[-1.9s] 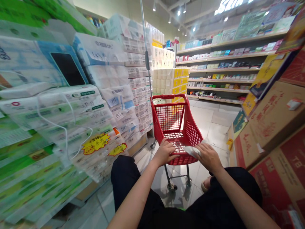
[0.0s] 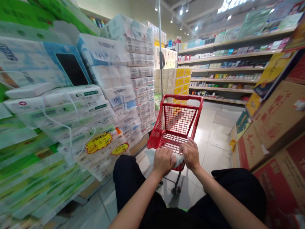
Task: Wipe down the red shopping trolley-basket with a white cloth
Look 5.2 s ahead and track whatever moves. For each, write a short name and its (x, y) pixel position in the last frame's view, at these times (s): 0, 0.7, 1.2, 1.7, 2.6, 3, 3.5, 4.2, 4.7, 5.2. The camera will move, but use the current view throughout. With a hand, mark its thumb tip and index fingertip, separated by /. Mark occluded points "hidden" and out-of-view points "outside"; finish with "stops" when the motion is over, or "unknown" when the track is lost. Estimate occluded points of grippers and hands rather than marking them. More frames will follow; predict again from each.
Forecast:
red shopping trolley: (174, 132) (175, 132) (176, 131) (178, 130) (190, 132) (190, 131) (187, 132) (185, 133) (186, 133) (184, 134)
white cloth: (163, 157) (157, 153) (166, 160) (158, 153) (158, 151) (163, 147) (155, 146) (172, 143) (157, 145) (163, 143)
left hand: (174, 156)/(173, 156) (160, 156)/(159, 152) (179, 161)/(179, 158) (168, 154)/(164, 156) (171, 149)/(166, 149) (179, 142)/(174, 141) (170, 142)/(166, 142) (189, 139)/(185, 136) (164, 147)/(164, 140) (176, 141)/(171, 139)
right hand: (185, 148)/(181, 153) (185, 151)/(182, 154) (181, 150)/(178, 154) (184, 146)/(183, 137) (182, 145)/(186, 141) (179, 143)/(181, 140) (189, 141)/(192, 136) (189, 140)/(191, 137) (186, 140)/(191, 137) (180, 139)/(184, 138)

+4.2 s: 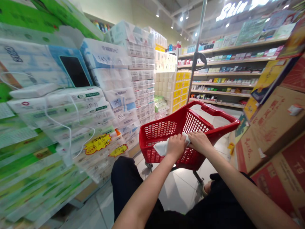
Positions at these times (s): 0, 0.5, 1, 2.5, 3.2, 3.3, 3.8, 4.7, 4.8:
white cloth: (171, 145) (156, 147) (161, 145) (169, 140) (150, 139) (152, 141) (169, 140) (178, 138) (179, 138)
left hand: (187, 142)/(183, 139) (163, 149)/(162, 142) (174, 143)/(170, 141) (179, 141)/(178, 137) (154, 139)/(153, 137) (161, 139)/(160, 136) (180, 141)/(179, 139) (191, 139)/(189, 134) (193, 139)/(191, 136)
right hand: (187, 142)/(189, 139) (185, 143)/(190, 140) (178, 142)/(182, 140) (183, 140)/(187, 138) (182, 139)/(187, 138) (182, 139)/(187, 138) (184, 141)/(187, 139) (195, 139)/(197, 139) (195, 140)/(198, 139)

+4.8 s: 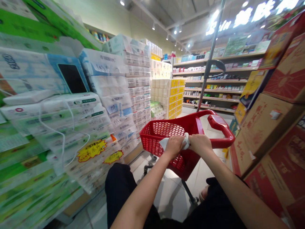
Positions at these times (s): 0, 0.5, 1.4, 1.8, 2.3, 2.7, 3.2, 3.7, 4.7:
red shopping trolley: (182, 140) (183, 140) (181, 140) (180, 139) (182, 139) (182, 139) (182, 138) (181, 138) (177, 136)
white cloth: (174, 142) (155, 143) (172, 143) (154, 144) (156, 148) (160, 147) (156, 146) (151, 147) (152, 149)
left hand: (187, 143)/(185, 140) (164, 142)/(162, 142) (182, 144)/(179, 142) (163, 145)/(160, 142) (168, 145)/(165, 144) (173, 145)/(171, 141) (163, 148)/(161, 144) (153, 148)/(150, 147) (158, 149)/(155, 148)
right hand: (189, 143)/(192, 142) (187, 144)/(195, 141) (188, 144)/(193, 140) (187, 143)/(193, 140) (177, 148)/(180, 143) (176, 145)/(177, 143) (174, 147)/(179, 143) (174, 147)/(178, 143) (174, 146)/(175, 141)

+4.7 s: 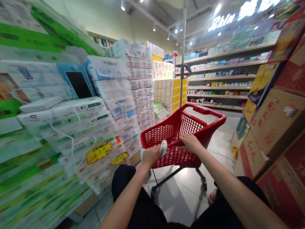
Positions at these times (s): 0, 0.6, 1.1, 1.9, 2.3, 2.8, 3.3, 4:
red shopping trolley: (181, 137) (183, 137) (185, 137) (186, 137) (188, 137) (187, 139) stops
white cloth: (156, 151) (166, 158) (172, 156) (169, 160) (172, 166) (170, 158) (176, 165) (174, 160)
left hand: (162, 150)/(159, 150) (165, 162)/(165, 156) (181, 158)/(175, 154) (169, 166)/(168, 158) (182, 167)/(179, 159) (171, 160)/(170, 156) (190, 166)/(185, 162) (176, 165)/(170, 160)
right hand: (178, 147)/(179, 142) (177, 155)/(177, 148) (185, 153)/(184, 149) (186, 157)/(186, 150) (178, 156)/(179, 160) (188, 156)/(189, 161) (188, 155)/(189, 162) (191, 159)/(195, 165)

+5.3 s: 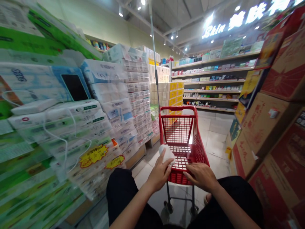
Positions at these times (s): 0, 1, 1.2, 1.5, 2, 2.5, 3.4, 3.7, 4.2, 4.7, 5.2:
red shopping trolley: (182, 144) (181, 143) (181, 142) (179, 141) (177, 141) (176, 142) (174, 141) (174, 141) (171, 140) (167, 140) (166, 140)
white cloth: (166, 155) (164, 156) (165, 158) (173, 162) (171, 162) (165, 151) (165, 147) (169, 146) (180, 152) (160, 141) (176, 152)
left hand: (169, 164)/(173, 157) (171, 166)/(171, 164) (175, 173)/(177, 164) (177, 182)/(183, 164) (172, 169)/(176, 163) (171, 157)/(174, 156) (170, 151)/(171, 150) (174, 151)/(175, 149) (191, 158)/(191, 152) (166, 148)/(168, 142) (185, 160)/(187, 151)
right hand: (185, 172)/(189, 173) (181, 168)/(186, 168) (185, 168)/(189, 167) (183, 172)/(185, 170) (186, 172)/(187, 172) (188, 168)/(189, 170) (191, 164)/(193, 167) (180, 164)/(184, 161) (193, 161)/(191, 159) (188, 159)/(196, 161) (187, 159)/(190, 158)

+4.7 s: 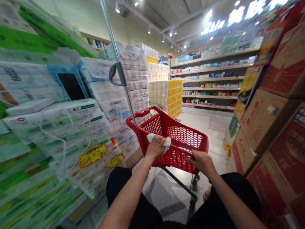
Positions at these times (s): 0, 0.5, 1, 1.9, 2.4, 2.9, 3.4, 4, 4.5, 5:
red shopping trolley: (166, 138) (165, 139) (165, 138) (164, 138) (164, 138) (164, 137) (164, 139) (168, 139) (170, 138) (174, 139)
white cloth: (159, 140) (175, 150) (147, 135) (148, 135) (169, 147) (154, 138) (155, 142) (166, 141) (156, 136) (151, 132)
left hand: (165, 146)/(167, 140) (184, 158)/(186, 149) (154, 140)/(156, 135) (154, 140)/(157, 135) (179, 153)/(179, 147) (160, 143)/(162, 138) (162, 147)/(163, 144) (174, 145)/(175, 140) (164, 141)/(165, 136) (158, 136)/(158, 134)
right hand: (187, 157)/(195, 159) (186, 157)/(189, 157) (180, 155)/(187, 156) (181, 156)/(188, 156) (183, 155)/(186, 155) (182, 155)/(188, 156) (189, 159)/(195, 159) (181, 149)/(181, 143) (177, 148)/(179, 143) (186, 151)/(187, 147)

